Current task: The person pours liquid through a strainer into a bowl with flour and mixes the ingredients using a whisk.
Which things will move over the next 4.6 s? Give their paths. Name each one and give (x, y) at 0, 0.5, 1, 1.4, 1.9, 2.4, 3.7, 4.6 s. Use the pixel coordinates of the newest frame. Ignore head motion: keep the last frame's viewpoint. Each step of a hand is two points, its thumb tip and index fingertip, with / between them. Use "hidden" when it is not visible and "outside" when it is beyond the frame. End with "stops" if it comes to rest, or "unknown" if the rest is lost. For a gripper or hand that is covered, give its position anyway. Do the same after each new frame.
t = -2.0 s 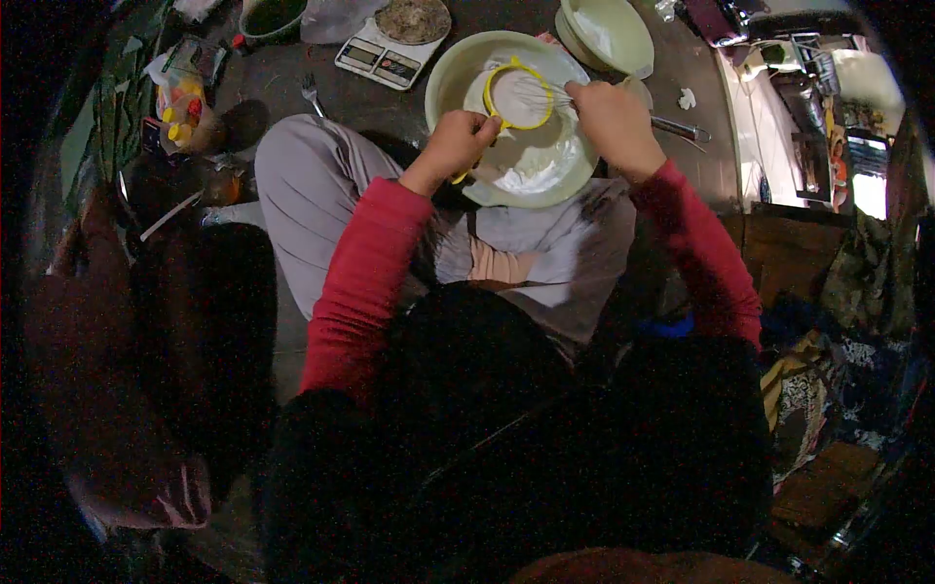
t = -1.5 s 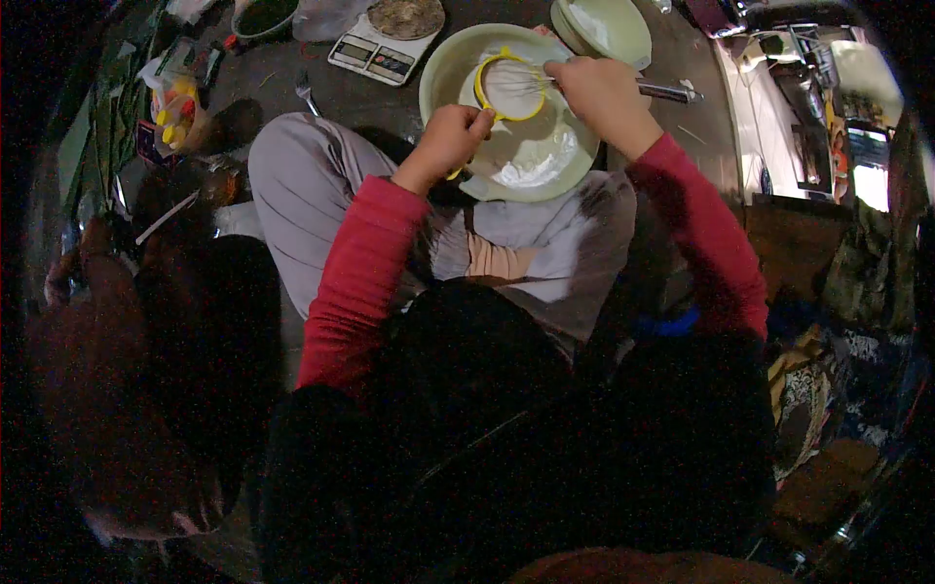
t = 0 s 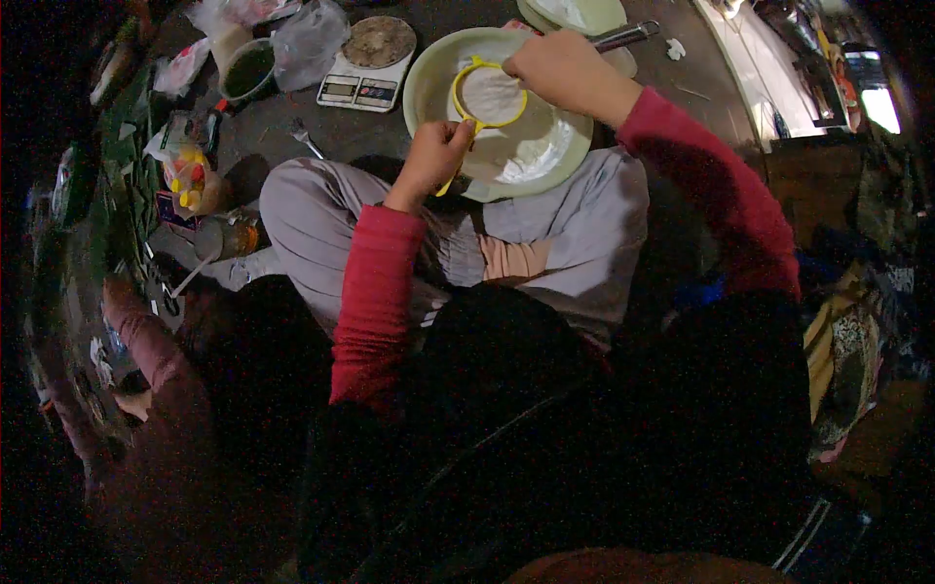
right hand: (528, 71)/(529, 70) (540, 55)/(536, 53) (520, 73)/(519, 68) (528, 69)/(528, 69) (535, 66)/(529, 60) (538, 68)/(537, 62) (531, 80)/(530, 73) (531, 72)/(528, 66)

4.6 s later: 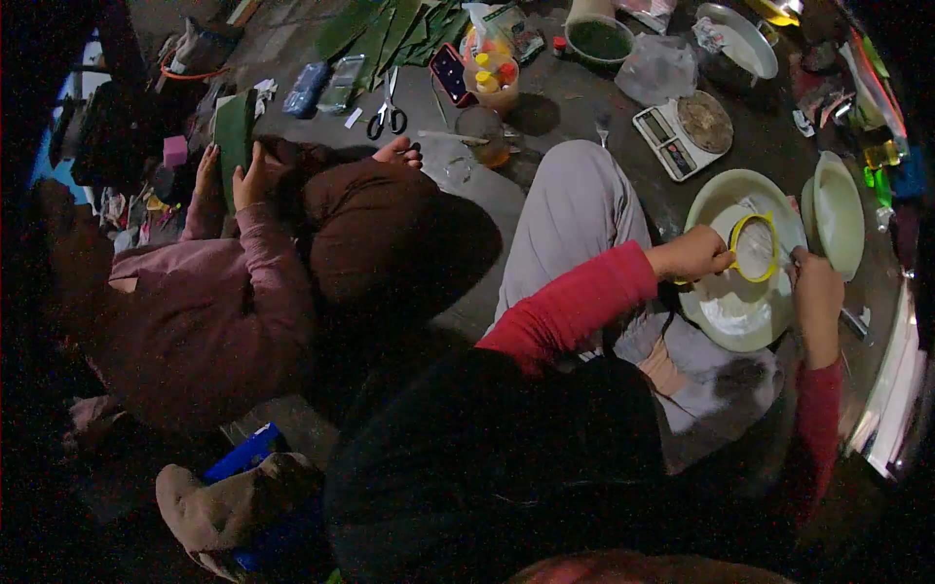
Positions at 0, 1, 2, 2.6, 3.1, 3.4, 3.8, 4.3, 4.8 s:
yellow plastic strainer: (754, 248) (755, 249) (757, 250) (763, 252) (761, 252) (761, 252) (757, 233) (750, 225) (753, 223)
metal wire whisk: (787, 261) (792, 262) (799, 263) (799, 273) (793, 259) (802, 274) (796, 318) (764, 298) (737, 292)
left hand: (734, 260)/(715, 266) (736, 259)/(716, 268) (734, 261)/(721, 265) (738, 262)/(718, 271) (738, 263)/(718, 268) (738, 261)/(718, 264) (734, 244)/(713, 252) (728, 235)/(709, 242) (733, 234)/(713, 243)
right hand: (798, 269)/(799, 262) (801, 275)/(806, 264) (803, 279)/(807, 270) (809, 286)/(810, 284) (802, 269)/(803, 265) (809, 283)/(813, 275) (801, 324)/(804, 323) (776, 302)/(775, 303) (747, 303)/(744, 302)

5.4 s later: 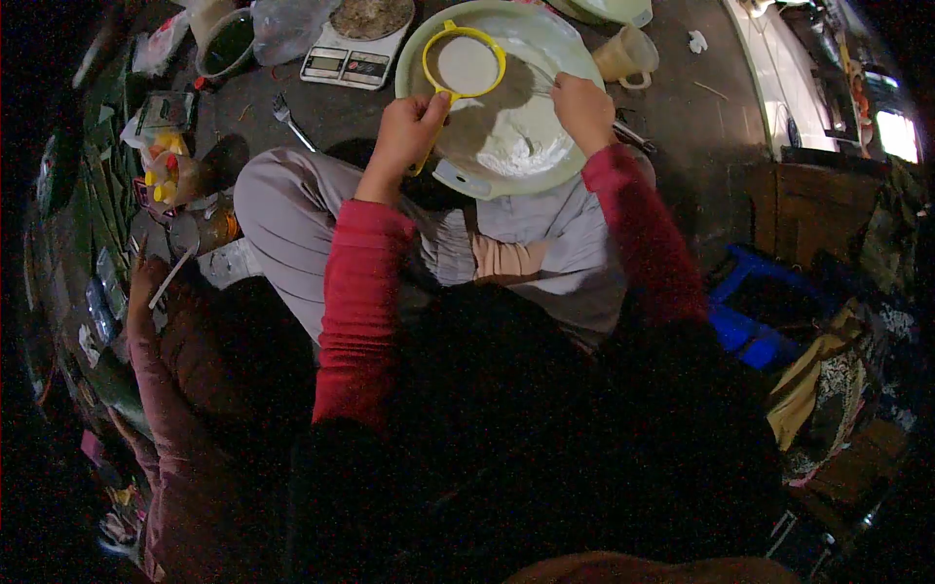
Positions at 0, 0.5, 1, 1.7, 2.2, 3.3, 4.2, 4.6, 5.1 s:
metal wire whisk: (549, 92) (508, 130) (530, 82) (555, 100) (488, 100) (519, 130) (527, 137) (540, 93) (566, 89)
right hand: (554, 90)/(561, 88) (525, 135)/(521, 129) (539, 85)/(545, 83) (570, 105)/(566, 97) (508, 107)/(508, 102) (534, 134)/(536, 126) (537, 141)/(540, 132) (548, 98)/(552, 92) (573, 87)/(580, 87)

